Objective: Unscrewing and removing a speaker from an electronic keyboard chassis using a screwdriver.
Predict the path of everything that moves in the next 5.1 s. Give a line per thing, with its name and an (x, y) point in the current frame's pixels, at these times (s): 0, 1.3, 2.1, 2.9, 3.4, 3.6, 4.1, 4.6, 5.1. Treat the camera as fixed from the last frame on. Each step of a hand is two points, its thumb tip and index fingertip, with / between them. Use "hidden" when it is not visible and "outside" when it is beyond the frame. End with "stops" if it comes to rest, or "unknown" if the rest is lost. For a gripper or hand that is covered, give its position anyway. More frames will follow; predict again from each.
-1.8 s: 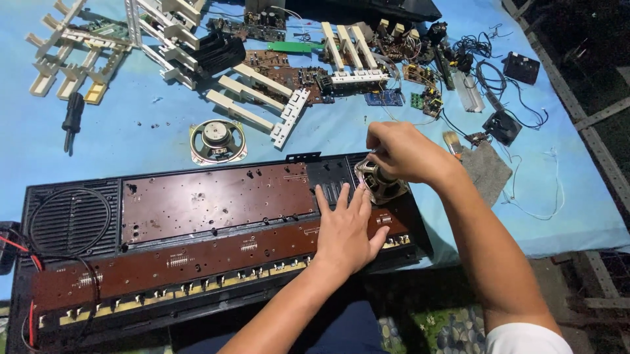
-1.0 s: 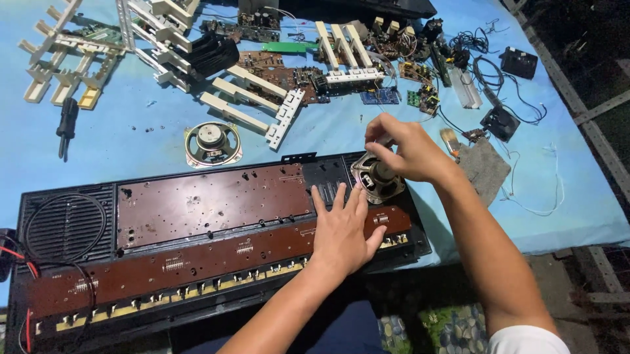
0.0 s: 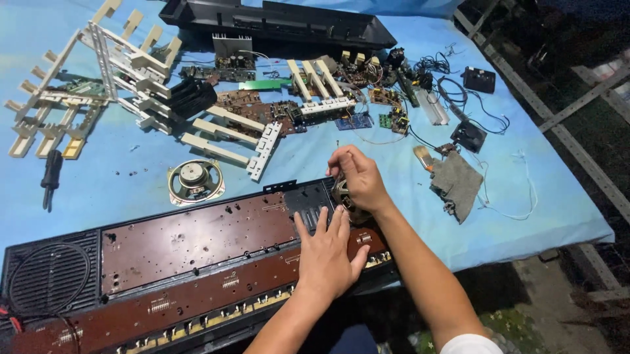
small metal screwdriver: (341, 177) (346, 164) (344, 172) (344, 163) (344, 166) (348, 162) (378, 148) (365, 113) (365, 134)
right hand: (341, 156)/(331, 164) (343, 154)/(335, 151) (342, 165)/(332, 139) (348, 158)/(338, 148) (345, 159)/(337, 153) (344, 158)/(340, 152) (375, 134)/(374, 117) (358, 119)/(357, 107) (357, 143)/(355, 142)

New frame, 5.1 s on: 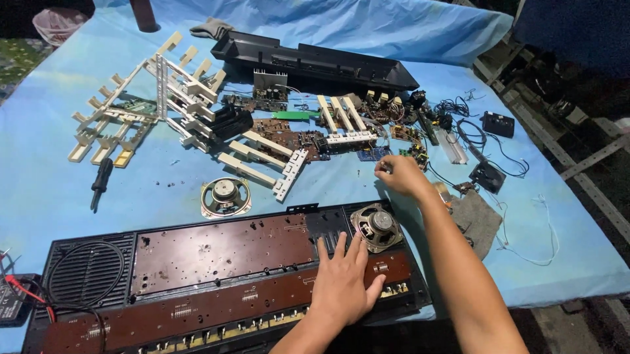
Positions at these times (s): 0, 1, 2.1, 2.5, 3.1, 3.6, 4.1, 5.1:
small metal screwdriver: (385, 167) (392, 185) (387, 241) stops
right hand: (377, 175)/(375, 174) (384, 191)/(385, 190) (371, 249)/(370, 246) (378, 249)/(369, 247) (374, 253)/(371, 248) (374, 253)/(371, 247) (377, 252)/(372, 249) (378, 250)/(372, 251)

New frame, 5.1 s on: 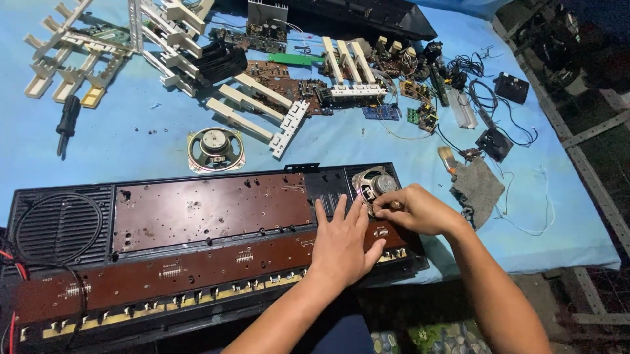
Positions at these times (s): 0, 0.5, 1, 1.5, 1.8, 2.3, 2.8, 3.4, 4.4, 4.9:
small metal screwdriver: (389, 206) (387, 206) (390, 200) (394, 196) (396, 198) (398, 200) (398, 202) (398, 202) (442, 187) (418, 214)
right hand: (380, 214)/(373, 214) (380, 214)/(372, 212) (379, 213)/(382, 210) (378, 213)/(390, 214) (377, 213)/(388, 214) (378, 214)/(384, 214) (378, 215)/(385, 214) (377, 215)/(383, 213) (436, 188)/(425, 187) (426, 207)/(419, 209)

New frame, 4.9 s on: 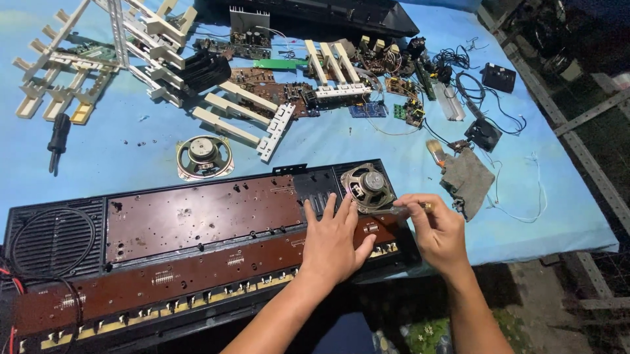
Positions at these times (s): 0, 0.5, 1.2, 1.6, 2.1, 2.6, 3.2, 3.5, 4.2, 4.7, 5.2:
small metal screwdriver: (404, 208) (395, 213) (394, 213) (393, 212) (394, 207) (395, 206) stops
right hand: (411, 201)/(404, 203) (402, 208)/(398, 210) (399, 209)/(395, 210) (396, 207)/(393, 209) (398, 201)/(394, 204) (400, 198)/(395, 204) (398, 199)/(394, 203) (392, 202)/(390, 205) (394, 202)/(391, 202) (390, 203)/(391, 201) (385, 203)/(391, 198)

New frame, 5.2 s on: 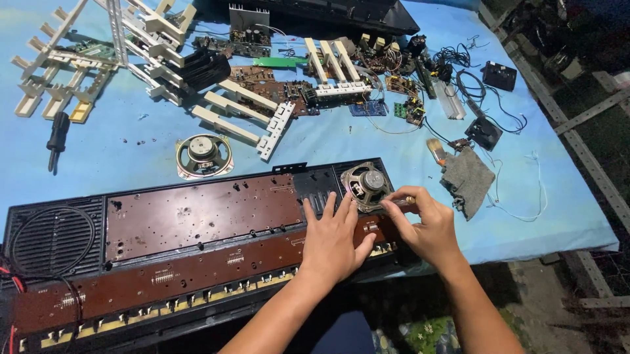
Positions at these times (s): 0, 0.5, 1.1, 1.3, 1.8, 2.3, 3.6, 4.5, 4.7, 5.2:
small metal screwdriver: (392, 202) (388, 197) (385, 193) (382, 193) (377, 189) (376, 187) (377, 186) (379, 185) stops
right hand: (384, 202)/(391, 198) (378, 199)/(383, 197) (376, 196)/(387, 191) (381, 199)/(383, 192) (374, 192)/(374, 182) (383, 167)/(374, 147) (388, 175)/(378, 158) (380, 177)/(377, 169) (380, 180)/(375, 169) (378, 186)/(379, 172)

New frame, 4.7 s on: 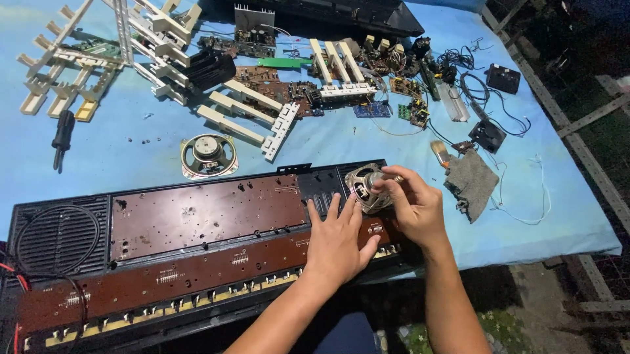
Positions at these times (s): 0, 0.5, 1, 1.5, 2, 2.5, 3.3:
small metal screwdriver: (385, 188) (389, 189) (387, 190) (392, 189) (390, 187) (385, 190) (432, 192)
right hand: (386, 182)/(381, 171) (384, 188)/(384, 174) (379, 191)/(385, 164) (389, 188)/(391, 170) (387, 188)/(387, 170) (382, 188)/(385, 177) (439, 185)/(444, 172)

